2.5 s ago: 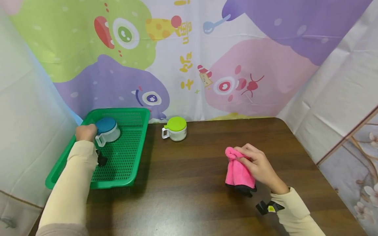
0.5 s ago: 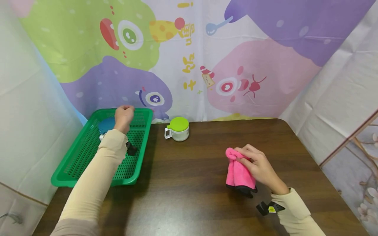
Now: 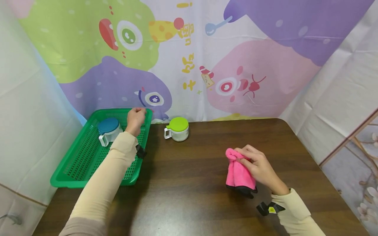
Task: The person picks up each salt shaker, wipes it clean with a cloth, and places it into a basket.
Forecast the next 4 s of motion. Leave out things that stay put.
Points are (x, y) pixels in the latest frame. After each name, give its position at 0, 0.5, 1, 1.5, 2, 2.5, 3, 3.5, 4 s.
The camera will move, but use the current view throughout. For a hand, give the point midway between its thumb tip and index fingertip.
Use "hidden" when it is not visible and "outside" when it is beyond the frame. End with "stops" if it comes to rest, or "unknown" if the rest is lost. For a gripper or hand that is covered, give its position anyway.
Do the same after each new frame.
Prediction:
left hand: (145, 111) (154, 113) (160, 118) (162, 125) (164, 129) (166, 130) (171, 133) (173, 135) (175, 135)

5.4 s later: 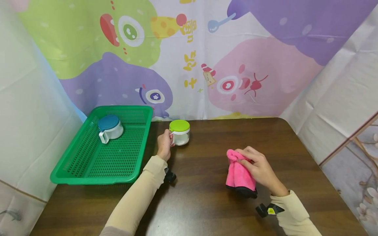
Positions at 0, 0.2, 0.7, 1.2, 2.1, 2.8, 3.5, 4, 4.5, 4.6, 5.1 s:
salt shaker with green lid: (180, 132) (180, 133) (184, 132) (188, 136) (198, 139) (205, 141) (204, 141) (203, 140) (204, 139) (204, 139) (201, 138)
pink cloth: (240, 172) (240, 172) (239, 172) (237, 170) (231, 166) (226, 161) (217, 161) (211, 163) (213, 163) (213, 164) (212, 167)
left hand: (171, 134) (171, 135) (173, 135) (176, 137) (184, 141) (190, 143) (191, 144) (193, 143) (194, 144) (194, 144) (191, 142)
right hand: (233, 154) (233, 154) (233, 153) (232, 152) (227, 147) (222, 143) (215, 143) (208, 145) (205, 150) (205, 152) (205, 156)

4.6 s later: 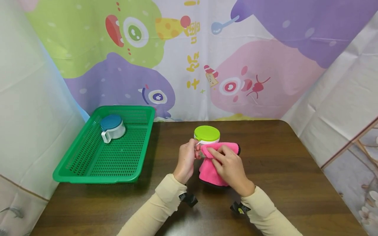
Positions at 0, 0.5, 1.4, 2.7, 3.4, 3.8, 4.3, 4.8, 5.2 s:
salt shaker with green lid: (206, 140) (204, 139) (203, 142) (202, 147) (201, 146) (201, 145) (200, 143) (200, 141) (201, 139)
left hand: (196, 144) (193, 143) (187, 144) (182, 148) (182, 146) (182, 146) (183, 146) (186, 144) (189, 144)
right hand: (207, 152) (207, 156) (218, 147) (219, 146) (218, 146) (217, 145) (215, 145) (210, 145) (206, 147)

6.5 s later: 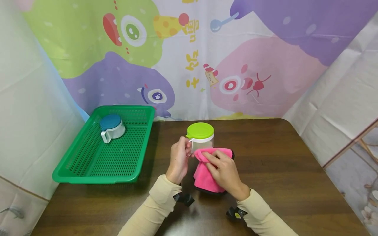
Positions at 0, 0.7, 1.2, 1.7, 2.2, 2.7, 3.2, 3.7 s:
pink cloth: (209, 170) (210, 172) (211, 171) (206, 169) (206, 169) (208, 169) (210, 166) (215, 164)
left hand: (187, 142) (183, 141) (180, 141) (185, 146) (186, 148) (184, 149) stops
right hand: (201, 156) (205, 158) (211, 152) (209, 150) (208, 149) (208, 149) (210, 146) (213, 143)

